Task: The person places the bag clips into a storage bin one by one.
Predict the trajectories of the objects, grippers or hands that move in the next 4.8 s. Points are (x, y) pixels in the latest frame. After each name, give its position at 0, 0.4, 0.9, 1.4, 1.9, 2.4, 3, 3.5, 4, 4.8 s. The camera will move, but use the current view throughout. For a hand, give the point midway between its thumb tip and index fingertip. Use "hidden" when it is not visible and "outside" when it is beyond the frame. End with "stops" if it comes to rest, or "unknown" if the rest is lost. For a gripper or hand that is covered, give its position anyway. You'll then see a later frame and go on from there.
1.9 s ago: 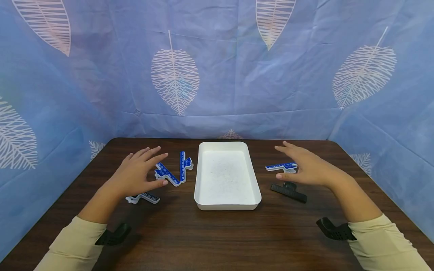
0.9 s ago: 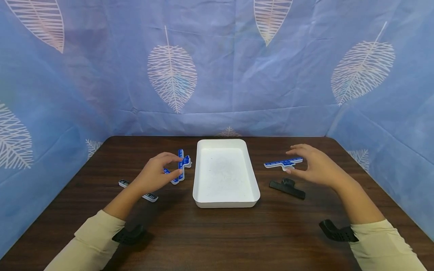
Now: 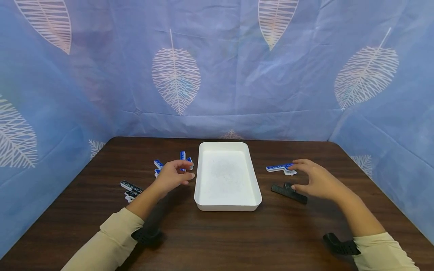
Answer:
solid black bag clip: (290, 193) (290, 193) (290, 193) (287, 193) (286, 193) (282, 189) (273, 174) (265, 167) (256, 162) (242, 158)
right hand: (295, 179) (291, 185) (285, 189) (284, 191) (284, 192) (280, 188) (271, 173) (263, 166) (254, 160) (240, 157)

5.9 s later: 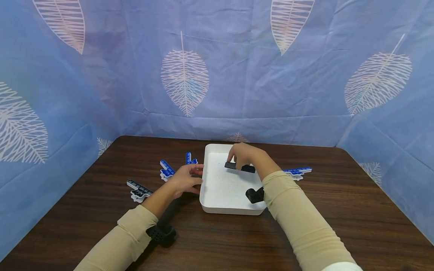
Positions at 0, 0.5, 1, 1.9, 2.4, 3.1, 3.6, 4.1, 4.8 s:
solid black bag clip: (240, 167) (240, 174) stops
right hand: (238, 166) (241, 173) (242, 174) (245, 164) (250, 163) (269, 163) (278, 164) (288, 167) (291, 174)

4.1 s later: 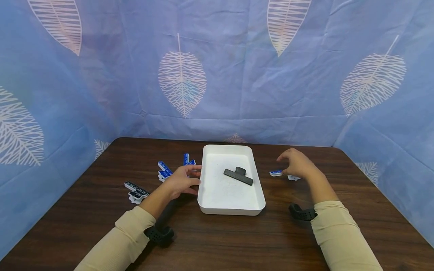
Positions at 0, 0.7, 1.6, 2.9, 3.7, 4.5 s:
blue and white bag clip: (286, 172) (287, 172) (292, 177) (289, 173) (281, 168) (260, 166)
right hand: (285, 168) (289, 174) (293, 179) (290, 176) (283, 172) (262, 169)

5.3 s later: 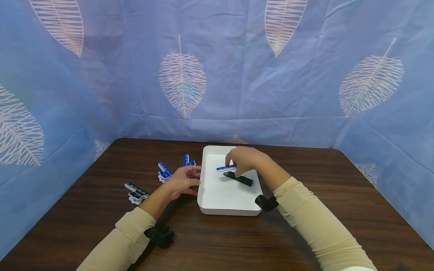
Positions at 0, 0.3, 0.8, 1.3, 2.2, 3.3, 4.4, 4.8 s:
blue and white bag clip: (235, 167) (233, 168) (230, 172) (229, 178) (231, 182) stops
right hand: (236, 171) (233, 172) (231, 176) (228, 181) (228, 184) (238, 181) (259, 172) (265, 173)

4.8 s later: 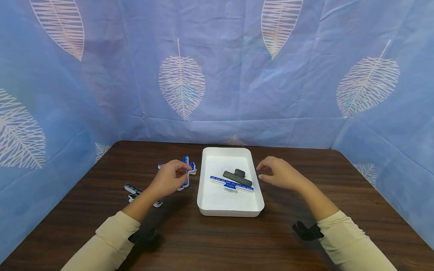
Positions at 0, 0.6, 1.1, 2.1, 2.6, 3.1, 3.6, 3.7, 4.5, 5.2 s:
black and white bag clip: (142, 194) (142, 194) (142, 194) (142, 194) (142, 194) (143, 196) (143, 199) (144, 200) (152, 196) (165, 188)
left hand: (194, 173) (189, 184) (178, 188) (162, 192) (154, 198) (153, 201) (150, 204) (150, 205) (160, 202) (173, 194)

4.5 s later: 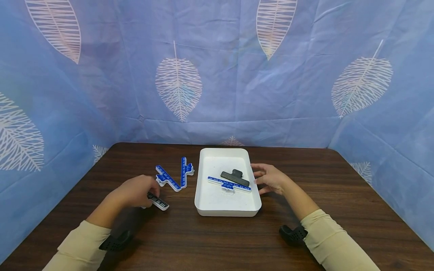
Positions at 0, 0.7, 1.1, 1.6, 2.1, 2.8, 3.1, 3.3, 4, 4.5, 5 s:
black and white bag clip: (150, 196) (162, 189) (170, 184) (182, 178) (191, 175) (204, 172) (208, 172) (212, 174) (218, 177) stops
left hand: (158, 202) (171, 195) (178, 190) (190, 185) (199, 182) (212, 178) (216, 178) (219, 180) (224, 181) (227, 179) (226, 174)

